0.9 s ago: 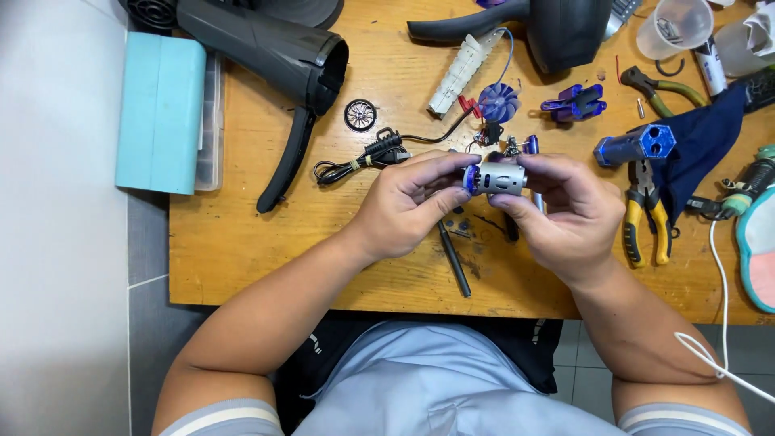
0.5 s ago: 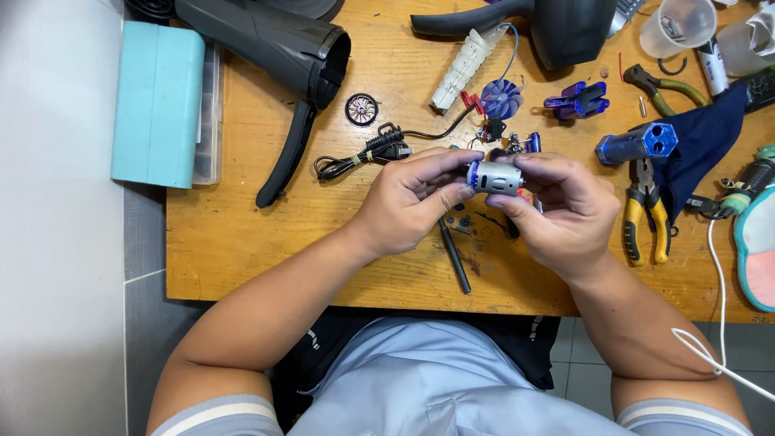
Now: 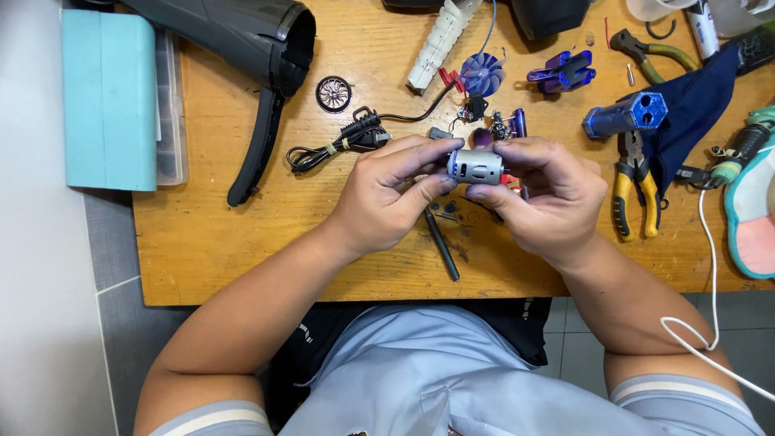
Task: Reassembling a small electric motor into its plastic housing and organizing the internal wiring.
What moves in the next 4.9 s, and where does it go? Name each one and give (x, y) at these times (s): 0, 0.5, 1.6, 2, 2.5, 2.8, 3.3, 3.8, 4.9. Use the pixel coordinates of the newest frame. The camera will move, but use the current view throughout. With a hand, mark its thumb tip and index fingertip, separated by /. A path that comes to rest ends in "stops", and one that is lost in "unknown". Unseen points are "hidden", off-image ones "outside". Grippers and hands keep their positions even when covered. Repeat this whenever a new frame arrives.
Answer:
left hand: (448, 176)/(457, 141) (448, 181)/(454, 146) (450, 193)/(452, 150) (447, 187)/(454, 148) (451, 192)/(460, 160) (450, 188)/(458, 158) (451, 186)/(458, 154) (453, 185)/(458, 153) (453, 191)/(460, 159)
right hand: (480, 186)/(505, 146) (481, 191)/(505, 148) (471, 203)/(497, 160) (465, 199)/(491, 165) (473, 205)/(494, 165) (474, 205)/(495, 159) (486, 195)/(492, 151) (493, 190)/(488, 145) (490, 197)/(495, 156)

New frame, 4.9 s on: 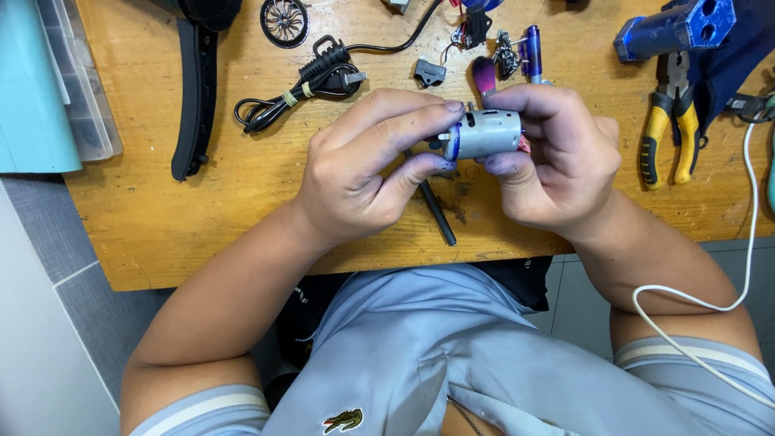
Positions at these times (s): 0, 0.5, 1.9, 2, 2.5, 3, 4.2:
small silver electric motor with blue end cap: (486, 134) (492, 155) (487, 157) (485, 157) (487, 149) (474, 144) (461, 129)
left hand: (444, 155)/(453, 111) (444, 177)/(458, 128) (444, 179)/(455, 130) (443, 179)/(455, 131) (446, 166)/(458, 127) (436, 166)/(444, 105) (443, 143)/(435, 87)
right hand: (494, 159)/(501, 98) (496, 187)/(517, 118) (481, 178)/(502, 134) (479, 177)/(499, 134) (483, 166)/(507, 147) (469, 161)/(474, 166) (443, 165)/(470, 65)

